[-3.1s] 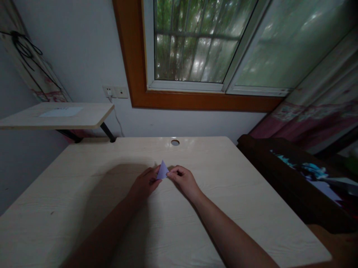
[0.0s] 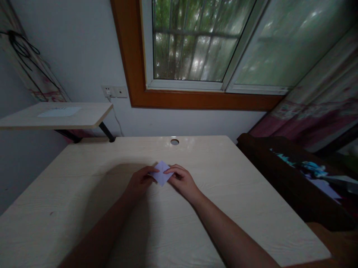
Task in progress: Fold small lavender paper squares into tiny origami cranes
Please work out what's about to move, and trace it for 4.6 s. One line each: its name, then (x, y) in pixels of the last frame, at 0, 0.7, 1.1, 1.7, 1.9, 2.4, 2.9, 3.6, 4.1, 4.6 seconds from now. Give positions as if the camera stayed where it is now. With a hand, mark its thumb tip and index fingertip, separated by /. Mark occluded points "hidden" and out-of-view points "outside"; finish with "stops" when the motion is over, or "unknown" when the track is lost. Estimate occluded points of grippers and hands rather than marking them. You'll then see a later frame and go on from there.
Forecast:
folded lavender paper: (162, 173) (162, 170) (161, 175) (161, 176) (162, 176) (162, 176) (162, 176) (162, 177) (162, 178) (163, 182)
left hand: (153, 179)/(158, 172) (158, 179)/(158, 175) (161, 181)/(156, 174) (159, 179)/(159, 170) (159, 179)/(160, 170) (160, 178)/(159, 170) (159, 176)/(161, 170) (160, 177)/(161, 172) (160, 178)/(161, 170) (162, 180)/(161, 169)

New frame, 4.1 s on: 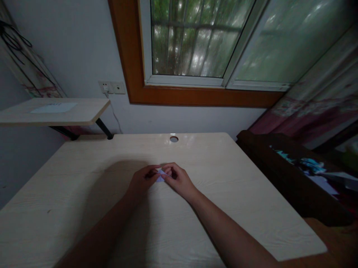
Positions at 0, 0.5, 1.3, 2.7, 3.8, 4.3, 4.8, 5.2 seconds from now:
left hand: (159, 175)/(160, 168) (161, 177)/(160, 167) (160, 177)/(161, 171) (162, 180)/(165, 169) (163, 181)/(164, 169) (163, 182)/(164, 169) (162, 182)/(164, 170) (161, 178)/(163, 171)

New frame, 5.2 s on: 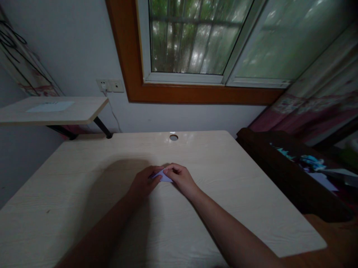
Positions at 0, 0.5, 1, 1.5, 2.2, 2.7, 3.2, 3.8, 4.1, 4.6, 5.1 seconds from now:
folded lavender paper: (164, 176) (164, 176) (164, 175) (164, 178) (160, 173) (161, 172) (160, 170) (157, 167) (158, 171) stops
left hand: (160, 177)/(163, 169) (159, 176)/(161, 168) (157, 174)/(161, 170) (160, 177)/(162, 168) (159, 175)/(159, 165) (158, 173)/(157, 163) (157, 172)/(156, 161) (154, 168)/(152, 159) (157, 171)/(156, 162) stops
right hand: (165, 171)/(164, 173) (165, 170)/(165, 172) (167, 169)/(167, 170) (164, 172)/(163, 174) (162, 173)/(162, 172) (159, 177)/(160, 170) (160, 174)/(162, 170) (166, 169)/(165, 165) (163, 171)/(162, 172) stops

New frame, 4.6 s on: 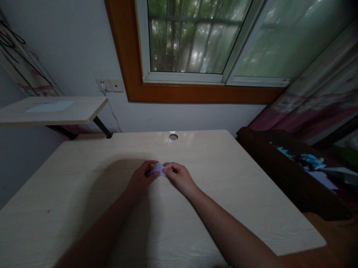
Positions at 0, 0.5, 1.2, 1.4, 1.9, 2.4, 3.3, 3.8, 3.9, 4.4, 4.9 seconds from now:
folded lavender paper: (158, 169) (160, 169) (160, 169) (160, 169) (154, 164) (159, 167) (164, 163) (160, 171) (160, 172) stops
left hand: (158, 173)/(157, 164) (158, 172)/(157, 163) (158, 173)/(158, 163) (158, 174)/(158, 163) (153, 168)/(151, 159) (157, 172)/(156, 161) (153, 171)/(156, 164) (156, 172)/(157, 171) (157, 173)/(158, 172) stops
right hand: (164, 170)/(164, 172) (164, 169)/(165, 171) (161, 175)/(162, 170) (162, 175)/(163, 170) (170, 166)/(171, 162) (163, 171)/(163, 167) (168, 167)/(170, 160) (166, 168)/(165, 165) (165, 169)/(164, 168) (164, 172)/(163, 172) (164, 171)/(163, 172)

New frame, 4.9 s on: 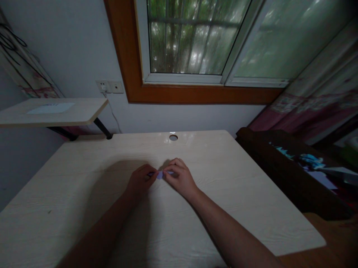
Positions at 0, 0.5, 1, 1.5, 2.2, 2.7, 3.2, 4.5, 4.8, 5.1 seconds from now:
folded lavender paper: (160, 174) (160, 171) (161, 175) (168, 165) (164, 173) (160, 175) (160, 172) (162, 170) (161, 174) (160, 176)
left hand: (157, 173)/(157, 175) (154, 169)/(154, 171) (157, 174)/(157, 175) (146, 165)/(148, 166) (158, 174)/(159, 175) (157, 174)/(158, 176) (155, 172)/(156, 174) (150, 166)/(151, 164) (158, 172)/(158, 175) (158, 174)/(158, 176)
right hand: (164, 171)/(163, 172) (167, 167)/(166, 164) (163, 172)/(162, 175) (174, 164)/(172, 165) (163, 173)/(162, 172) (164, 173)/(162, 174) (167, 169)/(166, 165) (169, 167)/(167, 169) (164, 172)/(163, 173) (163, 174)/(161, 175)

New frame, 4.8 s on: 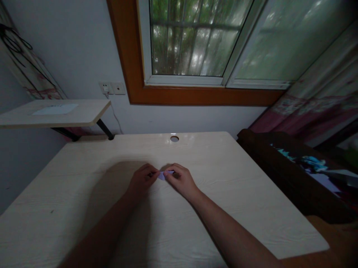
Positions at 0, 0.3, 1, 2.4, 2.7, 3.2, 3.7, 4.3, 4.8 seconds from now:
folded lavender paper: (162, 175) (162, 177) (161, 172) (162, 171) (161, 169) (160, 167) (159, 169) (158, 172) (157, 172)
left hand: (159, 173)/(159, 176) (159, 175)/(160, 177) (155, 171)/(155, 173) (154, 169)/(155, 167) (154, 168)/(155, 166) (153, 167)/(152, 161) stops
right hand: (166, 173)/(164, 174) (164, 175)/(163, 176) (173, 167)/(171, 166) (170, 168)/(168, 170) (170, 167)/(168, 169) (170, 167)/(166, 166) (168, 170)/(165, 168) (166, 173)/(162, 171) (165, 175)/(160, 174)

